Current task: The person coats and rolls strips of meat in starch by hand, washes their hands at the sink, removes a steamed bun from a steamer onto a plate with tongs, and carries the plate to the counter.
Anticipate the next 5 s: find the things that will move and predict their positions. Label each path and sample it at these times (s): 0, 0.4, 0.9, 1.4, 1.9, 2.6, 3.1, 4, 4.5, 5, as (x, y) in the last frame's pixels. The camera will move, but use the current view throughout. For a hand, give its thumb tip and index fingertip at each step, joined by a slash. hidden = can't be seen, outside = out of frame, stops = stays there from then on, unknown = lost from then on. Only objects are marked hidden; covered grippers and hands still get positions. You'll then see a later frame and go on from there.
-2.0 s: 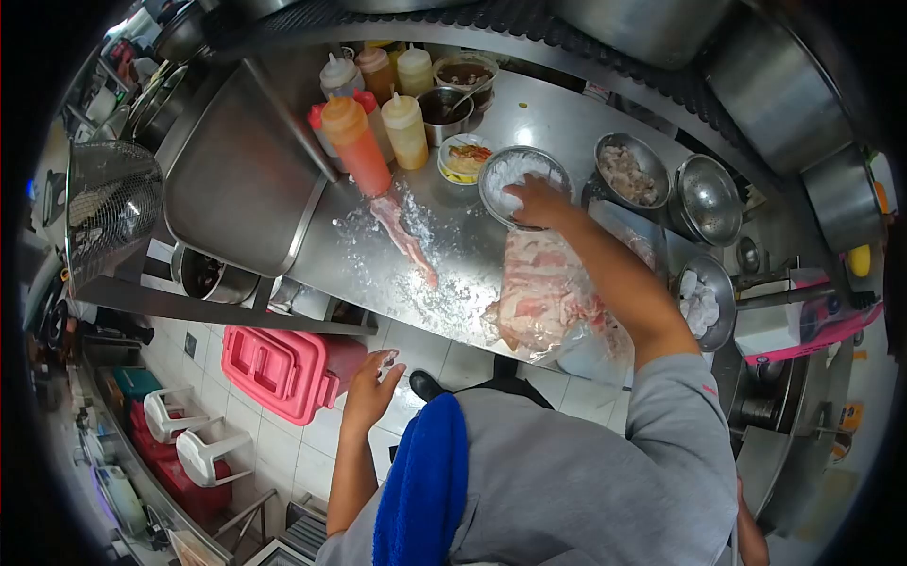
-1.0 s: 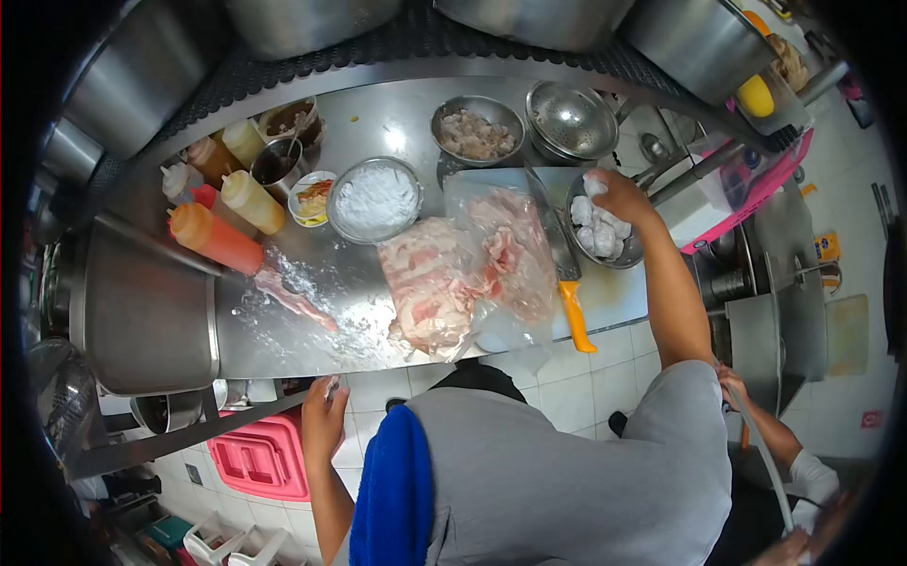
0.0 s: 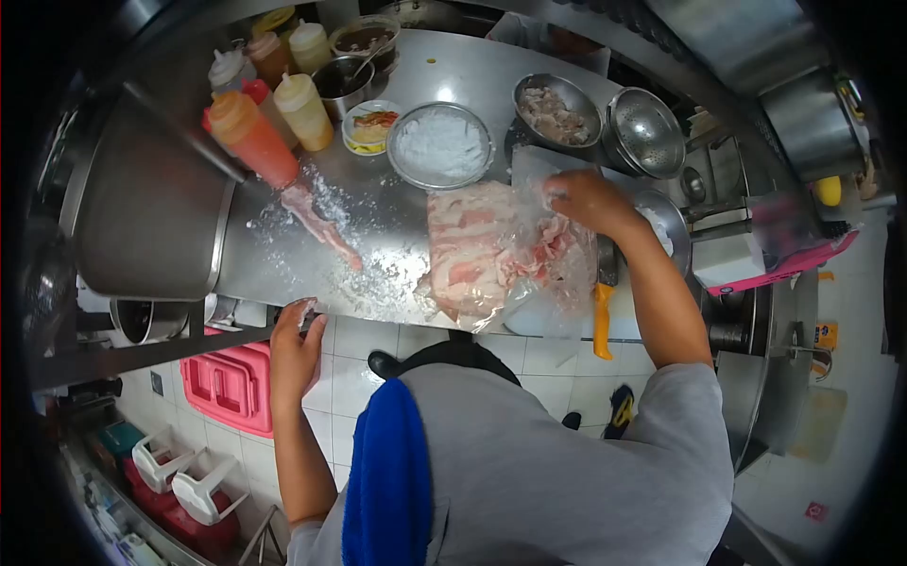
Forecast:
strip of raw pork belly: hidden hidden (614, 204) (672, 148) (560, 158) (536, 180) (336, 195) (379, 219) (348, 246) (260, 243)
clear plastic sheet: (556, 248) (551, 258) (559, 254) (542, 260) (537, 248) (537, 248) (537, 248) (533, 231) (552, 231) (544, 231)
left hand: (321, 319)/(312, 302) (357, 279)/(349, 261) (570, 223)/(562, 193) (566, 204)/(559, 197) (510, 123)/(523, 126) (445, 121)/(457, 124) (357, 91)/(364, 87) (451, 215)/(438, 198) (395, 183)/(396, 174) (314, 170)/(318, 163)
right hand: (555, 204)/(548, 194) (578, 227)/(570, 214) (603, 192)/(592, 186) (666, 130)/(653, 117) (682, 160)/(674, 151) (529, 175)/(514, 163) (498, 209)/(482, 201) (440, 173)/(452, 174) (540, 180)/(535, 179) (362, 234)/(351, 222)

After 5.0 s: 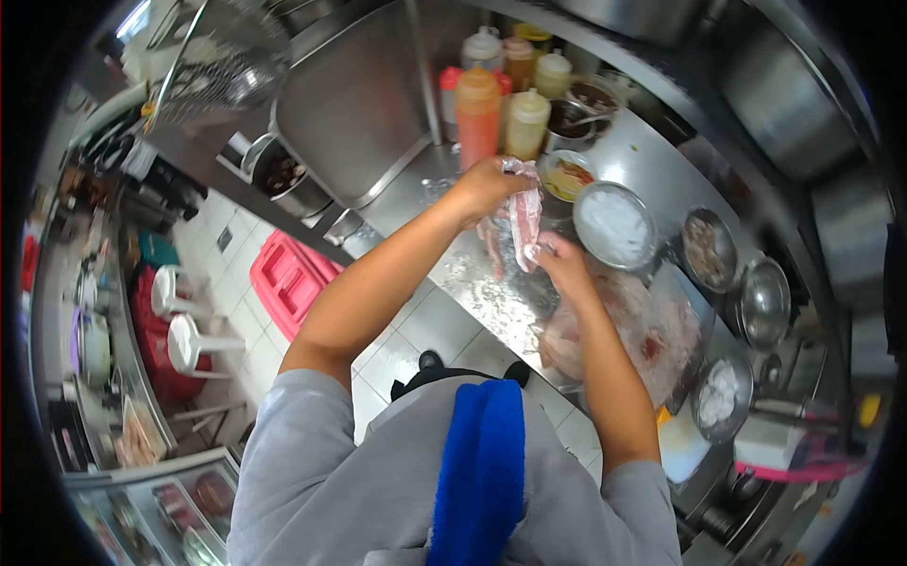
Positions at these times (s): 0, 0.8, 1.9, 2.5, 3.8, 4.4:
strip of raw pork belly: (490, 245) (490, 245) (479, 226) (456, 245) (450, 225) (460, 251)
strip of raw pork belly: (526, 216) (422, 211) (434, 230) (434, 230) hidden hidden
left hand: (533, 184)/(536, 180) (446, 190)/(435, 186) (468, 190)/(471, 183) (450, 201)/(452, 198) (463, 255)/(461, 243) (466, 264)/(467, 253)
right hand: (529, 255)/(524, 241) (478, 287)/(483, 275) (494, 243)/(496, 234) (477, 283)/(482, 270) (475, 279)/(484, 276) (488, 280)/(495, 272)

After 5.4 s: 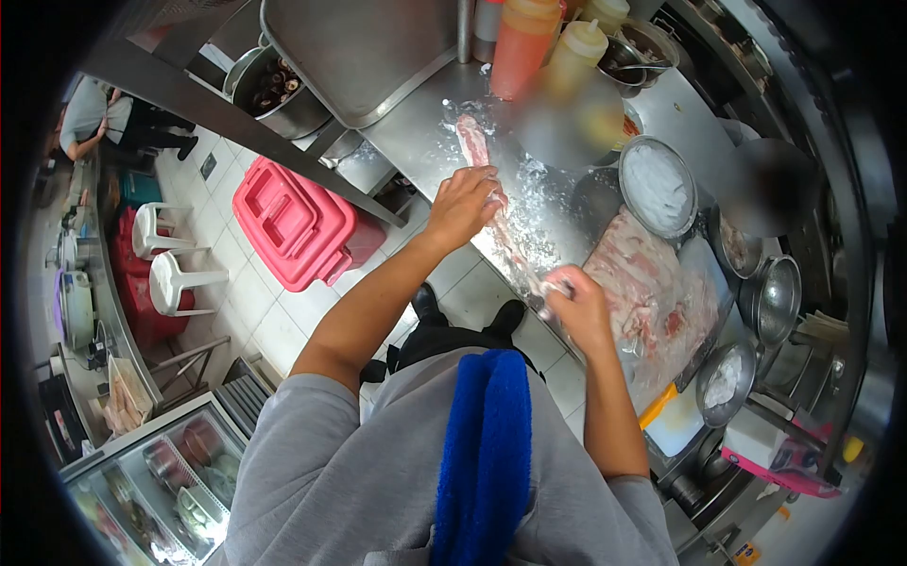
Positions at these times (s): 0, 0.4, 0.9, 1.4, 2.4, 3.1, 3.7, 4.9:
strip of raw pork belly: (492, 198) (493, 178) (499, 185) (502, 183) (503, 171) (499, 168) (485, 181) (478, 172)
small piece of meat filling: hidden hidden hidden hidden (746, 247) (706, 207) (652, 193) (486, 189)
left hand: (495, 207)/(497, 190) (498, 206)/(502, 190) (488, 203)/(498, 187) (497, 185)/(496, 152) (506, 186)/(503, 154) (504, 187)/(501, 158) (455, 164)/(453, 147) (475, 202)/(477, 188)
right hand: (552, 293)/(548, 285) (730, 385)/(738, 381) (693, 337)/(700, 330) (763, 257)/(765, 257) (746, 247)/(749, 237) (714, 221)/(713, 196) (652, 204)/(652, 192) (523, 233)/(513, 212)

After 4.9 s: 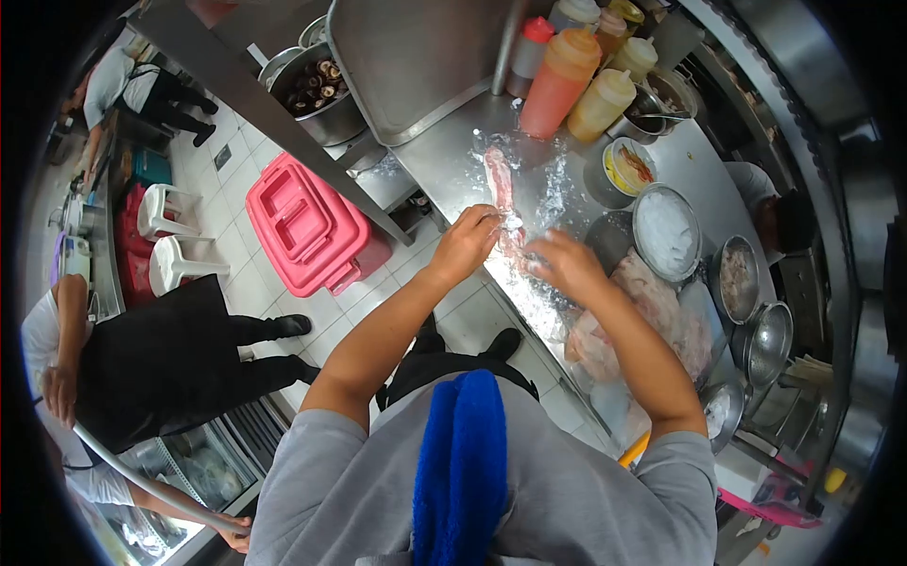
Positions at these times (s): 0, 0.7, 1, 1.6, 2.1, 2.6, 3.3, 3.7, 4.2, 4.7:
strip of raw pork belly: (505, 205) (508, 215) (502, 204) (502, 199) (505, 198) (502, 194) (503, 196) (502, 187) stops
left hand: (498, 233)/(502, 220) (500, 234)/(508, 222) (499, 234)/(506, 222) (503, 234)/(509, 215) (504, 227)/(508, 214) (503, 227)/(505, 214) (499, 226)/(504, 208) (505, 221)/(509, 204) (504, 214)/(508, 201) (499, 214)/(501, 196)
right hand: (540, 267)/(533, 247) (532, 284)/(529, 270) (529, 233)/(525, 221) (508, 185)/(503, 176) (524, 266)/(521, 248) (520, 254)/(521, 239) (521, 192)/(520, 181) (524, 248)/(520, 237) (516, 248)/(517, 234) (516, 180)/(515, 172)

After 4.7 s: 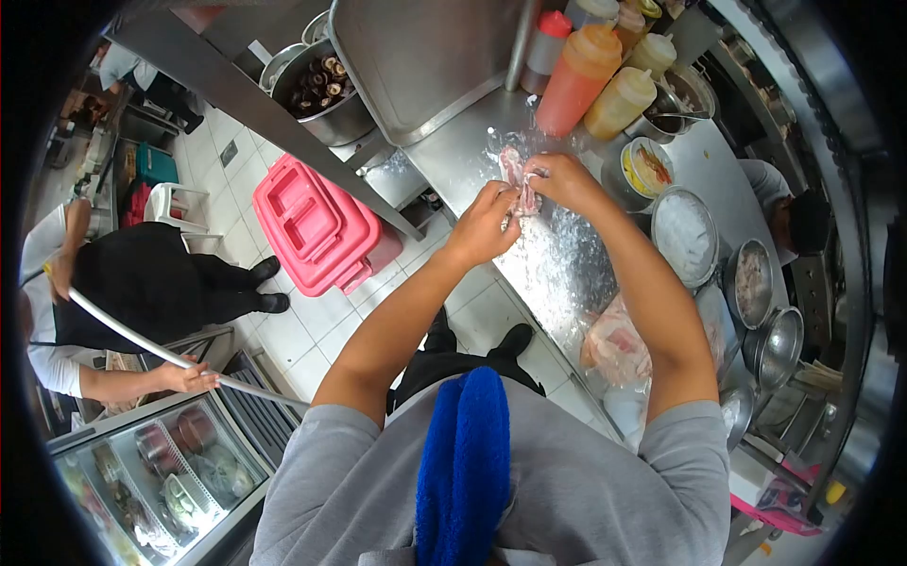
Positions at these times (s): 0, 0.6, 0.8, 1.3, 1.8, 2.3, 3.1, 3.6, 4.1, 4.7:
left hand: (516, 219)/(518, 200) (516, 213)/(524, 200) (521, 212)/(528, 200) (519, 219)/(530, 204) (525, 213)/(535, 194) (523, 218)/(528, 199) (522, 218)/(528, 200) (521, 212)/(528, 190) (519, 208)/(521, 184) (512, 218)/(520, 197)
right hand: (533, 183)/(531, 174) (546, 209)/(542, 178) (537, 220)/(533, 187) (534, 214)/(532, 185) (679, 250)/(679, 244) (599, 186)/(595, 178) (670, 172)/(663, 156) (544, 230)/(535, 202) (534, 210)/(525, 187) (538, 215)/(532, 191)

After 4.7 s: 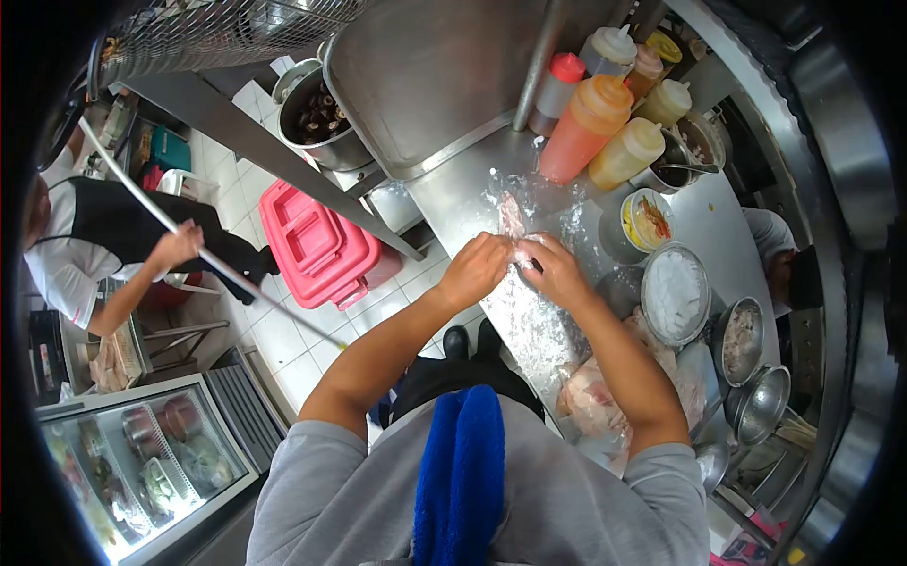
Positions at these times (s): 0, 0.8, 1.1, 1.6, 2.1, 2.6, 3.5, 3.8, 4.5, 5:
strip of raw pork belly: (514, 229) (516, 249) (514, 251) (513, 251) (517, 233) (507, 222) (507, 195) (477, 228) (462, 242) (508, 284)
left hand: (503, 266)/(513, 247) (505, 274)/(514, 253) (507, 266)/(513, 242) (503, 260)/(510, 232) (507, 245)/(512, 224) (505, 232)/(508, 206) (478, 194)/(475, 185) (451, 189)/(490, 202) (437, 201)/(489, 224) (514, 250)/(527, 266)
right hand: (529, 265)/(524, 242) (529, 268)/(524, 242) (525, 281)/(519, 261) (527, 263)/(524, 243) (524, 241)/(525, 221) (523, 238)/(514, 215) (514, 200)/(518, 184) (487, 238)/(494, 218) (454, 281)/(454, 246) (517, 309)/(532, 253)

